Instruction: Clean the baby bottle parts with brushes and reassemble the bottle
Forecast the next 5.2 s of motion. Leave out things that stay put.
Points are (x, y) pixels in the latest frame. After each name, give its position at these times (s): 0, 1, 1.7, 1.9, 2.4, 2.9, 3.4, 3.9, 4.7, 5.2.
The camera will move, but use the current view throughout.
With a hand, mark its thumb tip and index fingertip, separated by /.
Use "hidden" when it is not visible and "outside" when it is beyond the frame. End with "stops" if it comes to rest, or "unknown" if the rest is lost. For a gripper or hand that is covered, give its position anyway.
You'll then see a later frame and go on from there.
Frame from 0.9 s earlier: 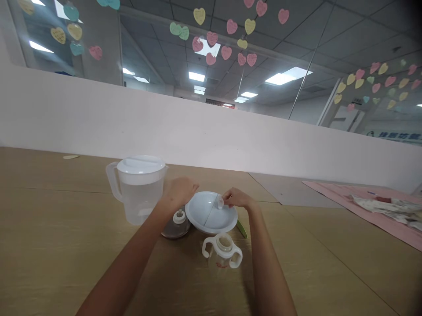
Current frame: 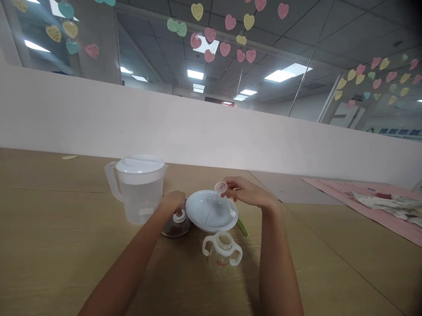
clear straw with disc and white weighted ball: (224, 194) (227, 209) (230, 205) (234, 205) (237, 209) (228, 234) (227, 238) (225, 241) stops
bottle nipple with white screw collar: (179, 215) (191, 234) (198, 246) (197, 245) (199, 248) (196, 245) (195, 245) (197, 259) (200, 257) (203, 274)
left hand: (177, 213)/(180, 212) (182, 236)/(183, 234) (190, 243)/(190, 244) (189, 243)/(190, 243) (189, 245)/(190, 246) (188, 243)/(188, 244) (183, 248)/(186, 246) (183, 262)/(196, 251) (183, 251)/(189, 255) (187, 263)/(195, 259)
right hand: (226, 193)/(221, 194) (225, 208)/(225, 207) (230, 201)/(229, 200) (233, 201)/(231, 199) (238, 204)/(234, 202) (231, 239)/(224, 233) (203, 272)/(194, 257) (189, 270)/(193, 242) (193, 268)/(199, 242) (200, 286)/(201, 259)

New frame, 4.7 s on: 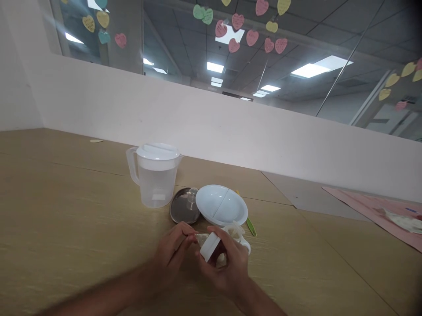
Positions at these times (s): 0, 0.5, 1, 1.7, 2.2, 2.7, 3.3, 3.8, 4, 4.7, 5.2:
bottle nipple with white screw collar: (209, 246) (211, 262) (258, 224) (228, 226) (228, 227) (228, 229) (228, 227) stops
clear baby bottle with white handles: (235, 241) (235, 241) (232, 245) (224, 239) (224, 239) (222, 241) (224, 240) stops
left hand: (191, 238)/(196, 242) (194, 249)/(203, 246) (233, 252)/(225, 217) (230, 243)/(222, 215) (230, 243)/(221, 223) (229, 244)/(222, 222) (229, 243)/(226, 223) (227, 244)/(224, 220) (226, 242)/(223, 218) (222, 233)/(225, 220) (222, 233)/(222, 216)
right hand: (200, 255)/(207, 231) (206, 272)/(210, 248) (248, 226)/(262, 221) (234, 232)/(229, 218) (236, 231)/(238, 218) (234, 246)/(232, 237) (240, 233)/(239, 228) (229, 228)/(231, 221) (227, 227)/(234, 221) (234, 229)/(231, 217) (234, 229)/(227, 219)

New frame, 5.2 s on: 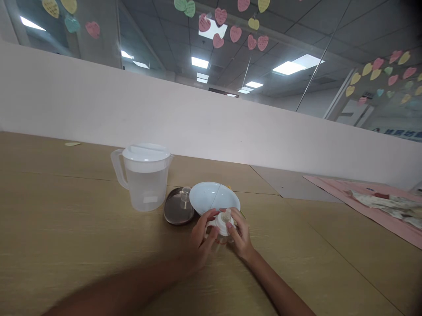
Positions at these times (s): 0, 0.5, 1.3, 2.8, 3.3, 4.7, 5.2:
clear dome bottle cap: (186, 196) (186, 196) (186, 196) (230, 218) (230, 216) hidden (235, 208)
left hand: (217, 229)/(217, 213) (221, 237)/(217, 214) (202, 208)/(199, 192) (225, 223)/(232, 208) (222, 233)/(225, 211) (226, 245)/(224, 216) (227, 245)/(226, 218)
right hand: (228, 223)/(222, 214) (226, 225)/(222, 216) (221, 225)/(224, 218) (223, 226)/(231, 207) (223, 227)/(230, 208) unknown

